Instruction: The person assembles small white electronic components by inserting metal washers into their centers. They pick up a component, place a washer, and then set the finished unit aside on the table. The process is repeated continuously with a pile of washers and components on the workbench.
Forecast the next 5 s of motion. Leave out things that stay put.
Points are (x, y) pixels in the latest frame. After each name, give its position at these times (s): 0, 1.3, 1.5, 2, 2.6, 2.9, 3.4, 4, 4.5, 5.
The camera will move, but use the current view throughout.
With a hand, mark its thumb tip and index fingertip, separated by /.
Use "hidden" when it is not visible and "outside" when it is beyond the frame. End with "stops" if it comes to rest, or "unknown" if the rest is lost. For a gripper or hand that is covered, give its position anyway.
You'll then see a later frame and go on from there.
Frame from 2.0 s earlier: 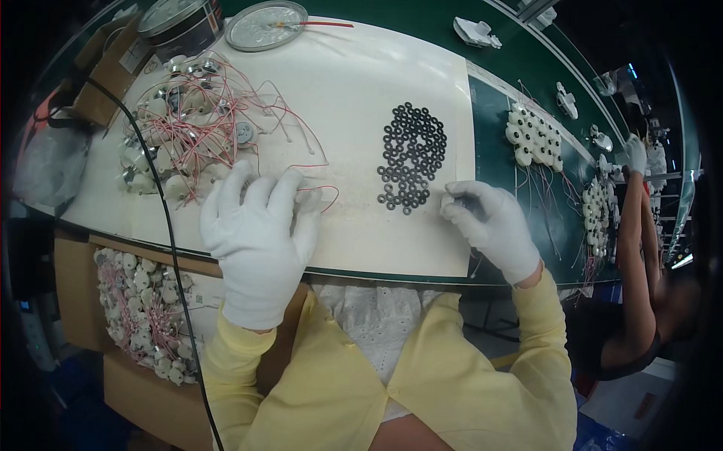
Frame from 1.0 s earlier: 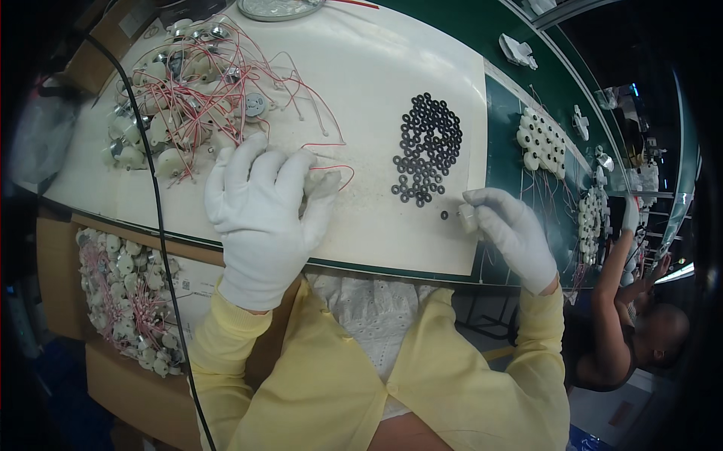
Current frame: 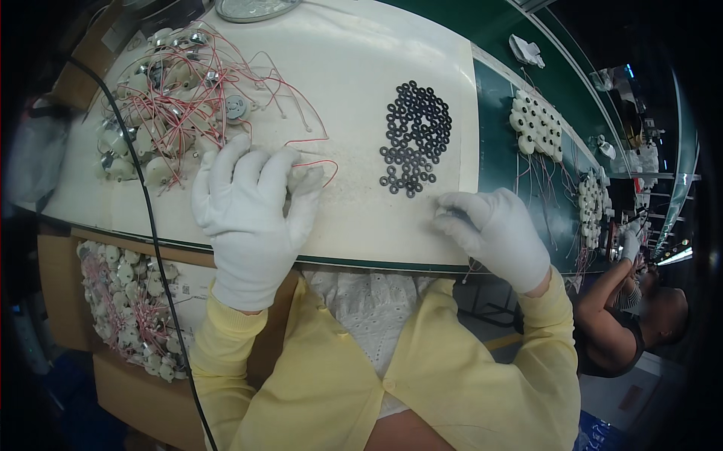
white motor with red wires: (450, 215) (529, 148) stops
white motor with red wires: (295, 180) (386, 249) (399, 258) (459, 264) (542, 299) (498, 239) (458, 183) (445, 183) (451, 216) (485, 221)
white motor with red wires: hidden hidden hidden (262, 203) (259, 200) (245, 219) (251, 255) (307, 255) (308, 252) (304, 249)
left hand: (304, 173)/(291, 154) (316, 224)/(326, 186) (364, 261)/(378, 221) (377, 247)/(379, 182) (279, 185)/(257, 150) (264, 198)/(245, 172) (270, 253)/(254, 196) (328, 250)/(334, 215) (333, 252)/(333, 219) (326, 246)/(325, 214)
right hand: (439, 224)/(446, 207) (496, 206)/(512, 173) (388, 283)/(396, 246) (402, 280)/(439, 208) (541, 304)/(513, 267) (495, 236)/(483, 206) (458, 185)/(447, 165) (441, 187)/(443, 172) (440, 227)/(456, 206) (494, 196)/(497, 186)

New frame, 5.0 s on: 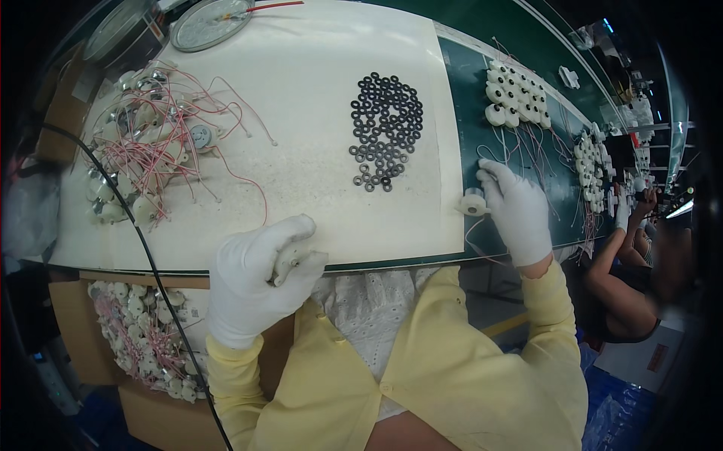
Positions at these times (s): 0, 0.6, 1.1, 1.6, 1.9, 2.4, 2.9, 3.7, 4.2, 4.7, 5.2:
white motor with red wires: (474, 203) (516, 167) (525, 115) (519, 130) (520, 128) (514, 126) (524, 128) stops
white motor with red wires: (287, 262) (283, 258) (280, 257) (279, 257) (280, 256) (279, 258) (279, 257) (384, 264) (451, 266) (448, 277) (453, 276)
pile of white motors with red wires: (140, 144) (140, 144) (140, 144) (140, 144) (140, 144) (140, 144) (140, 144) (140, 144) (157, 143) (161, 153) (178, 145)
small black washer: (471, 210) (520, 167) (531, 112) (524, 128) hidden hidden hidden hidden hidden hidden hidden
left hand: (312, 255)/(303, 225) (300, 253)/(294, 227) (297, 250)/(290, 226) (294, 251)/(288, 226) (295, 249)/(285, 224) (295, 250)/(286, 225) (295, 250)/(288, 227) (470, 242)/(494, 221) (168, 63)/(155, 61) (144, 76)/(128, 66) (138, 126)/(135, 94)
right hand: (482, 175)/(484, 165) (507, 172)/(509, 146) (527, 115)/(526, 98) (519, 129)/(520, 116) (526, 126)/(525, 113) (521, 131)/(525, 113) (536, 140)/(538, 121) (462, 231)/(389, 265) (464, 224)/(397, 244) (459, 239)/(395, 257) (461, 252)/(398, 263)

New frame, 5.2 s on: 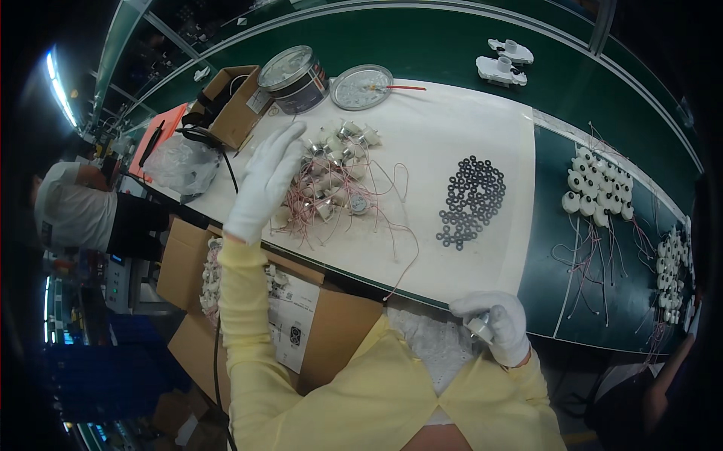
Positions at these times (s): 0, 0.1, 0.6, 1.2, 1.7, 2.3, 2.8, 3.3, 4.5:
white motor with red wires: (480, 327) (478, 329) (476, 327) (472, 330) (500, 282) (479, 237) (476, 252) (473, 265) (479, 238)
white motor with red wires: (359, 205) (359, 205) (359, 205) (359, 205) (368, 206) (368, 229) (368, 248) (351, 240) (346, 234)
pile of white motors with red wires: (322, 176) (317, 180) (319, 172) (314, 174) (304, 171) stops
left hand: (296, 154)/(297, 131) (279, 179)/(274, 151) (284, 148)/(280, 125) (324, 184)/(319, 152) (369, 198)/(358, 199) (377, 217)/(369, 210) (370, 241)/(370, 224) (363, 240)/(353, 192) (360, 239)/(344, 191)
right hand: (492, 308)/(450, 310) (489, 310)/(449, 318) (484, 312)/(448, 310) (476, 327)/(454, 306) (495, 288)/(497, 266) (487, 246)/(486, 225) (499, 271)/(494, 252) (490, 277)/(479, 259) (503, 250)/(497, 229)

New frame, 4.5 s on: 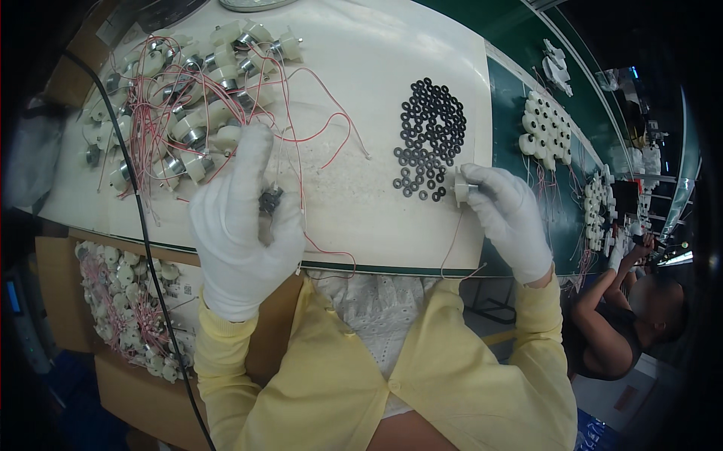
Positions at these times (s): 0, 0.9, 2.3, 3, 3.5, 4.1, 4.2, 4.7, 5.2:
white motor with red wires: (464, 188) (469, 220) (563, 182) (558, 166) stops
white motor with red wires: (270, 200) (269, 201) (250, 198) (254, 244) (337, 259) (420, 270) (443, 295) (494, 323) (476, 221)
white motor with red wires: hidden hidden hidden hidden (302, 97) (302, 97) (302, 97) (306, 104) (334, 131)
left hand: (281, 197)/(260, 126) (277, 196)/(261, 126) (258, 195)/(232, 129) (255, 246)/(235, 204) (386, 286)/(393, 274) (313, 228)/(331, 193) (309, 149)/(316, 104) (314, 101)/(297, 80) (335, 141)/(316, 110)
right hand: (470, 194)/(464, 170) (461, 227)/(474, 209) (553, 189)/(561, 164) (587, 193)/(586, 178) (409, 222)/(324, 218) (441, 280)/(363, 224) (465, 299)/(378, 244) (489, 325)/(453, 305) (465, 232)/(484, 217)

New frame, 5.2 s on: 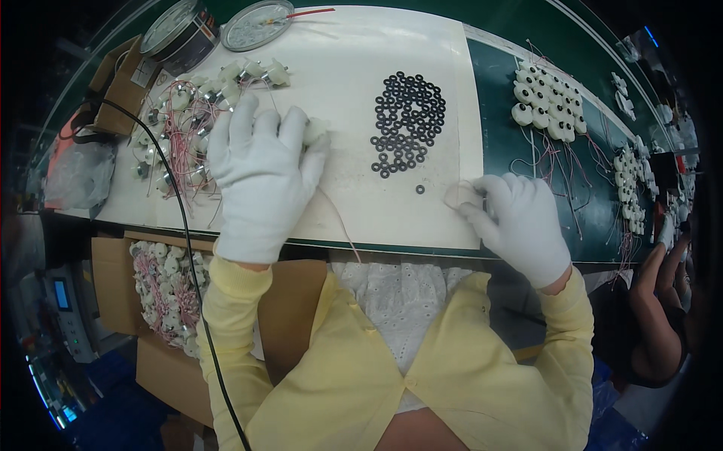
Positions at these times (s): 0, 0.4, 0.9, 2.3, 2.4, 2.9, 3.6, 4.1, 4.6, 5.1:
white motor with red wires: (474, 201) (476, 204) (546, 254) (425, 187) (414, 188) (400, 195) (424, 215) (428, 219) (457, 206) (471, 204)
white motor with red wires: (315, 133) (339, 156) (342, 183) (350, 184) (350, 186) (353, 184) (345, 185) (346, 186) (345, 181) (338, 183)
small black washer: (419, 189) (419, 189) (419, 189) (419, 189) (419, 189) (416, 191) hidden hidden (457, 209) (463, 205)
left hand: (318, 142)/(296, 119) (344, 152)/(330, 133) (347, 182)/(339, 162) (352, 186)/(340, 162) (352, 187)/(340, 162) (353, 187)/(341, 163) (349, 184)/(340, 162) (350, 183)/(341, 163) (350, 183)/(339, 163) (344, 185)/(338, 161)
right hand: (464, 213)/(485, 196) (468, 212)/(480, 192) (533, 268)/(539, 252) (460, 201)/(451, 172) (452, 201)/(447, 173) (428, 209)/(436, 181) (428, 229)/(447, 214) (437, 220)/(462, 223) (477, 176)/(483, 170) (466, 212)/(476, 176)

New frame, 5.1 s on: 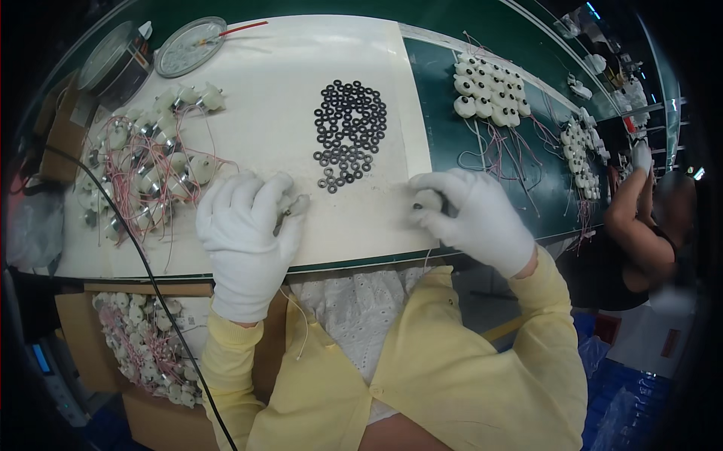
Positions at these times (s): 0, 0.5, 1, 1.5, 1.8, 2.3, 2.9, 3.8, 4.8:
white motor with red wires: (427, 206) (536, 140) (523, 121) stops
white motor with red wires: (288, 203) (287, 204) (292, 217) (407, 254) (429, 185) (430, 176) (405, 191) (386, 182) (418, 194)
white motor with red wires: (210, 99) (210, 99) (210, 99) (210, 99) (226, 102) (256, 145) (304, 211) stops
small black washer: (417, 206) (486, 150) (525, 118) hidden hidden hidden hidden hidden hidden
left hand: (295, 205)/(285, 181) (296, 201)/(288, 185) (299, 214)/(292, 193) (371, 156)/(377, 102) (231, 109)/(223, 100) (260, 175)/(251, 136) (311, 214)/(299, 178) stops
right hand: (421, 213)/(426, 175) (531, 121)/(528, 118) (562, 130)/(565, 119) (418, 177)/(374, 217) (408, 194)/(404, 180) (412, 184)/(418, 161) (384, 199)/(384, 174) (392, 188)/(376, 168) (433, 199)/(410, 195)

